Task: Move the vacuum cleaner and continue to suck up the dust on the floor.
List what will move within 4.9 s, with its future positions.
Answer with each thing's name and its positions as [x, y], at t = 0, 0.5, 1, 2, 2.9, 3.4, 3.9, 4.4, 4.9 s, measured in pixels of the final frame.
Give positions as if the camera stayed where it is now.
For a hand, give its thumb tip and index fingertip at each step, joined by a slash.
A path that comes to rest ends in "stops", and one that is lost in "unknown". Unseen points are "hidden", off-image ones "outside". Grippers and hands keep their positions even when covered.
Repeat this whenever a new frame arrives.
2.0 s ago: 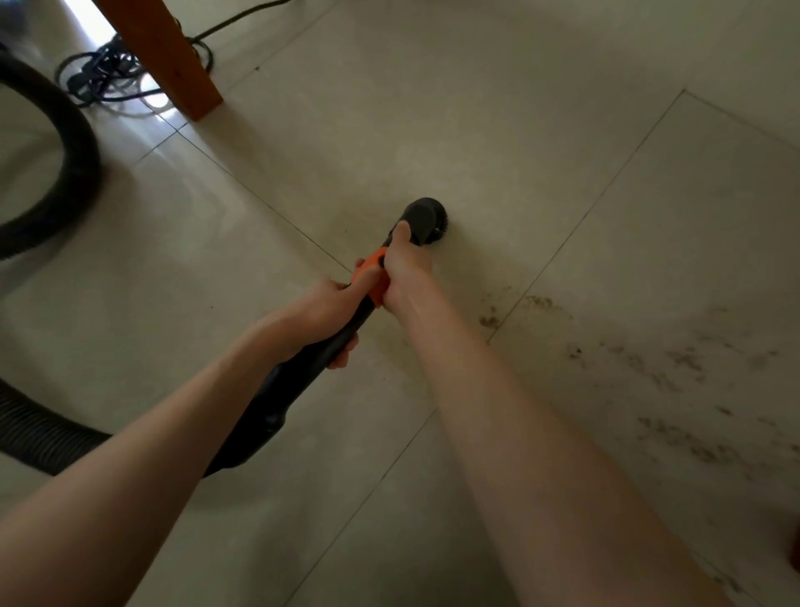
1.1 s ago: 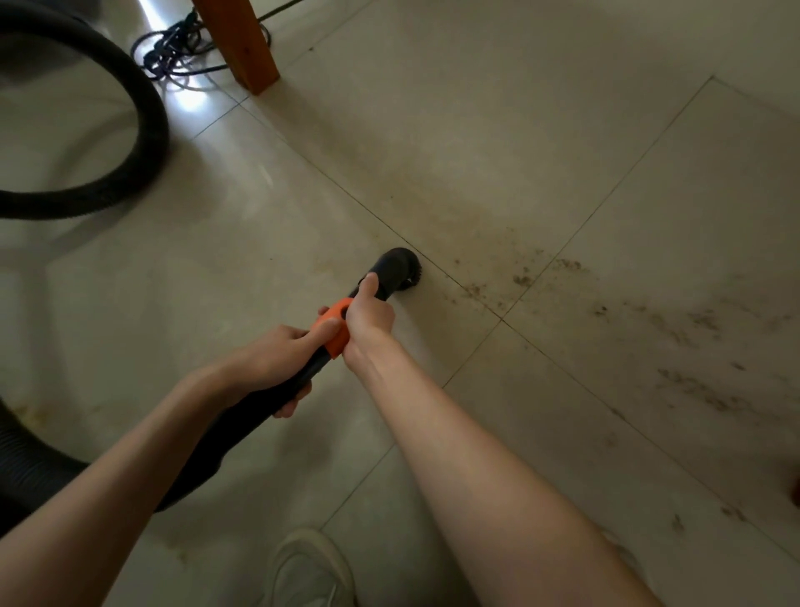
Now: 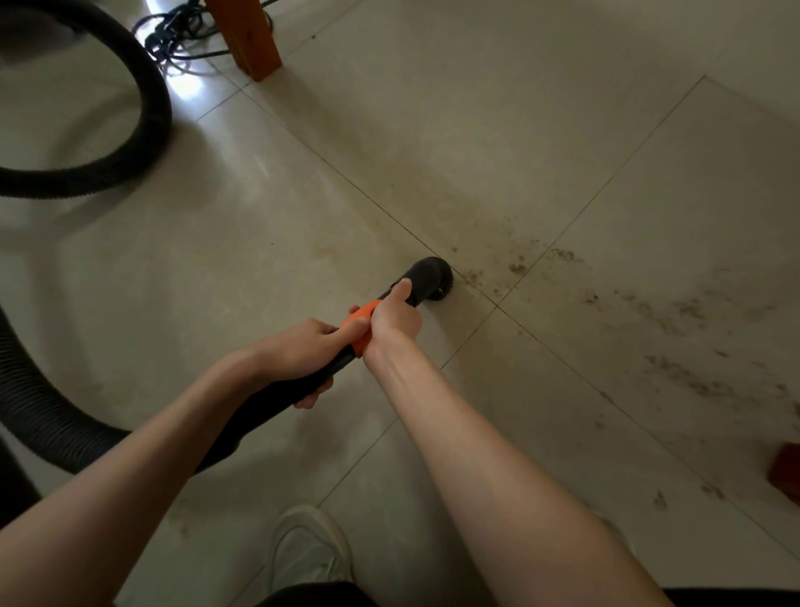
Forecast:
black and orange vacuum wand with hose: [356, 335] [355, 319] [390, 342] [420, 302] [439, 258] [472, 258] [518, 275] [544, 286] [468, 255]
left hand: [375, 317]/[344, 368] [373, 303]/[346, 355] [407, 331]/[378, 373] [444, 281]/[410, 334] [470, 232]/[439, 283] [507, 232]/[469, 282] [552, 254]/[510, 302] [578, 274]/[530, 317] [491, 241]/[456, 286]
right hand: [398, 280]/[371, 304] [387, 264]/[358, 291] [433, 289]/[405, 308] [453, 253]/[431, 275] [466, 209]/[442, 230] [500, 213]/[478, 232] [546, 231]/[525, 250] [579, 248]/[558, 265] [503, 212]/[478, 233]

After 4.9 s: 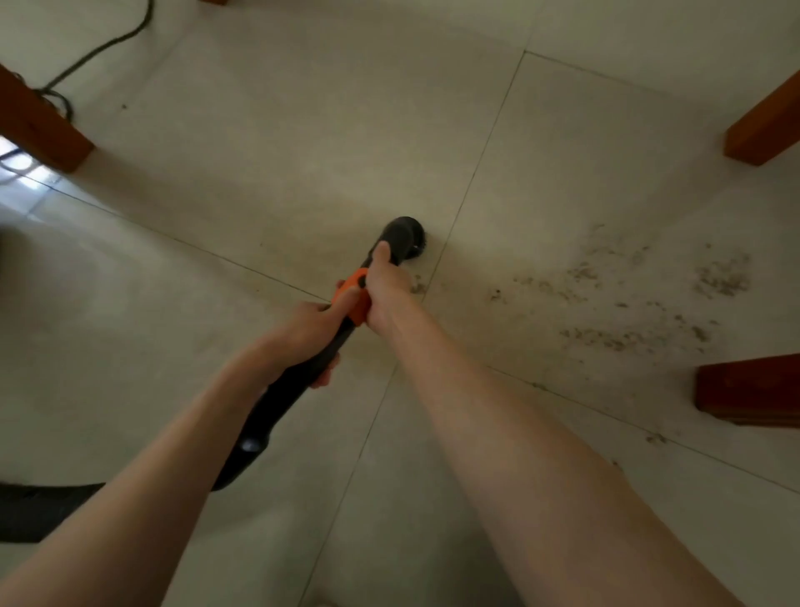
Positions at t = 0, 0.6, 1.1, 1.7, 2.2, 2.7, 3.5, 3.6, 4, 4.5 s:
black and orange vacuum wand with hose: [351, 304] [321, 343] [348, 338] [372, 362] [428, 349] [437, 346] [396, 329] [414, 328] [306, 365] [300, 400]
left hand: [365, 287]/[348, 344] [323, 330]/[311, 385] [354, 325]/[334, 382] [380, 353]/[359, 409] [445, 340]/[412, 395] [455, 340]/[421, 392] [414, 324]/[384, 371] [433, 326]/[399, 372] [323, 361]/[297, 421] [309, 390]/[282, 455]
right hand: [375, 244]/[356, 275] [332, 285]/[323, 303] [367, 279]/[346, 303] [394, 301]/[373, 325] [453, 291]/[423, 312] [461, 289]/[433, 310] [419, 271]/[392, 293] [438, 272]/[411, 294] [330, 300]/[307, 328] [329, 333]/[309, 363]

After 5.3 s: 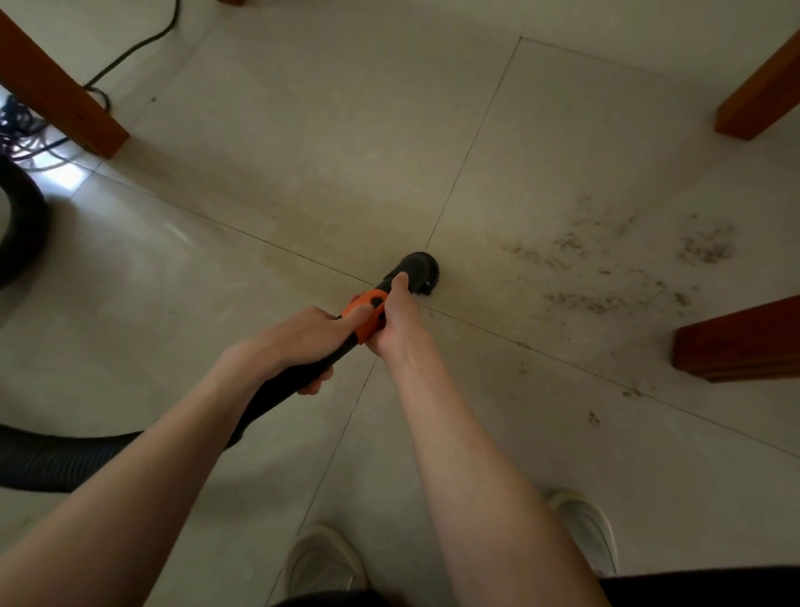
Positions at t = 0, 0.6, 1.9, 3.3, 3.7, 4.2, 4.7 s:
black and orange vacuum wand with hose: [362, 320] [415, 326] [314, 354] [380, 384] [357, 356] [432, 308] [465, 276]
left hand: [378, 307]/[345, 358] [432, 319]/[395, 363] [327, 343]/[292, 399] [401, 382]/[353, 424] [375, 349]/[338, 400] [436, 316]/[407, 348] [468, 286]/[439, 314]
right hand: [390, 270]/[366, 291] [444, 276]/[416, 296] [347, 302]/[318, 323] [415, 336]/[387, 350] [383, 301]/[360, 325] [460, 257]/[438, 277] [480, 238]/[463, 255]

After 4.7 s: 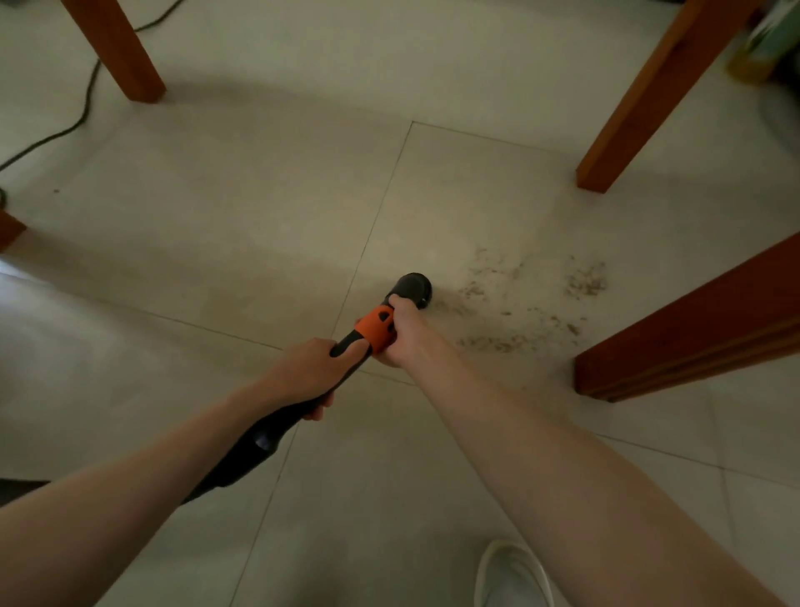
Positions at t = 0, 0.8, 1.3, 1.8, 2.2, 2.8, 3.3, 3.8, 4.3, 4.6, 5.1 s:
black and orange vacuum wand with hose: [369, 334] [389, 302] [427, 271] [439, 263] [478, 261] [530, 264] [559, 260] [562, 259] [557, 251] [542, 247] [573, 262]
left hand: [367, 344]/[343, 375] [395, 298]/[364, 331] [434, 267]/[405, 298] [440, 266]/[412, 294] [479, 264]/[448, 285] [525, 273]/[497, 281] [554, 265]/[529, 275] [558, 258]/[531, 269] [560, 247]/[524, 260] [542, 237]/[513, 253] [575, 256]/[542, 269]
right hand: [381, 296]/[371, 313] [405, 276]/[399, 284] [428, 251]/[429, 269] [444, 242]/[448, 258] [486, 242]/[486, 258] [544, 250]/[537, 268] [571, 249]/[562, 261] [581, 255]/[566, 263] [570, 249]/[559, 253] [556, 236]/[542, 241] [594, 256]/[574, 265]

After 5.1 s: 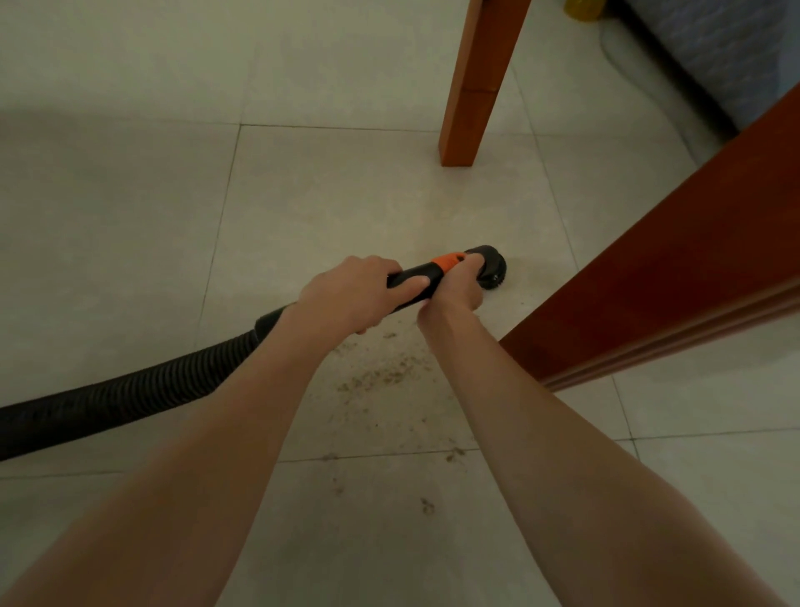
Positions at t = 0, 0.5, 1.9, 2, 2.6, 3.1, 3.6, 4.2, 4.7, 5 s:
black and orange vacuum wand with hose: [431, 274] [391, 283] [334, 372] [349, 368] [413, 338] [392, 351] [328, 371] [285, 400] [238, 429] [168, 475]
left hand: [425, 273]/[397, 292] [375, 286]/[354, 301] [323, 389]/[295, 432] [337, 388]/[309, 425] [401, 351]/[369, 376] [376, 356]/[343, 384] [304, 384]/[270, 418] [282, 410]/[255, 447] [228, 440]/[209, 486] [161, 487]/[162, 529]
right hand: [456, 258]/[439, 273] [412, 269]/[398, 273] [356, 332]/[346, 341] [376, 328]/[367, 338] [443, 306]/[429, 320] [431, 323]/[416, 336] [360, 330]/[348, 337] [321, 353]/[293, 376] [273, 370]/[261, 393] [218, 398]/[199, 430]

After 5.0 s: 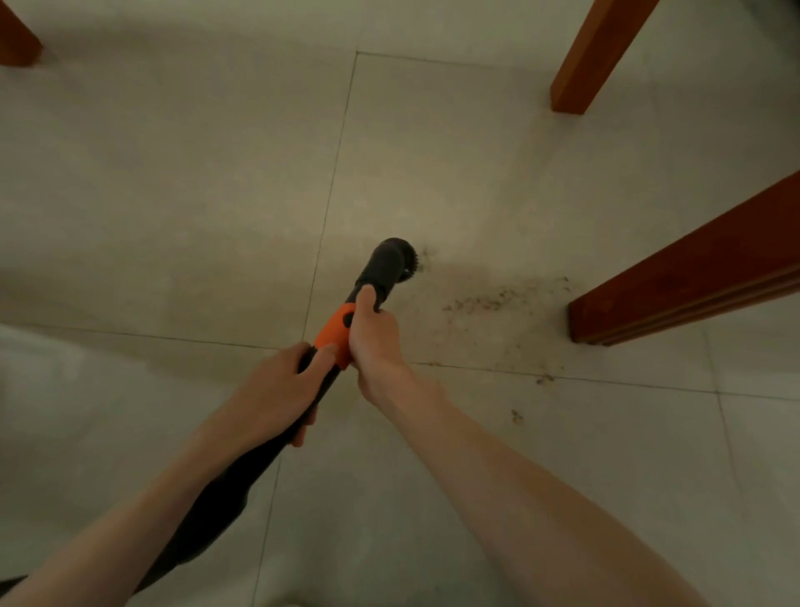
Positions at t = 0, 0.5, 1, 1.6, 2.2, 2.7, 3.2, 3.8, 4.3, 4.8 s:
black and orange vacuum wand with hose: [332, 340] [333, 371] [353, 344] [382, 285] [359, 261] [329, 314] [346, 395] [390, 377] [422, 361] [424, 337]
left hand: [339, 343]/[333, 378] [343, 367]/[330, 408] [365, 340]/[357, 377] [395, 279]/[382, 317] [371, 252]/[357, 293] [339, 309]/[330, 346] [341, 396]/[332, 428] [401, 378]/[384, 411] [438, 358]/[419, 395] [441, 333]/[419, 371]
right hand: [367, 288]/[347, 313] [366, 316]/[345, 345] [380, 289]/[365, 318] [407, 239]/[391, 269] [380, 221]/[366, 249] [351, 269]/[341, 296] [365, 348]/[356, 368] [411, 330]/[401, 352] [445, 318]/[433, 340] [447, 295]/[433, 318]

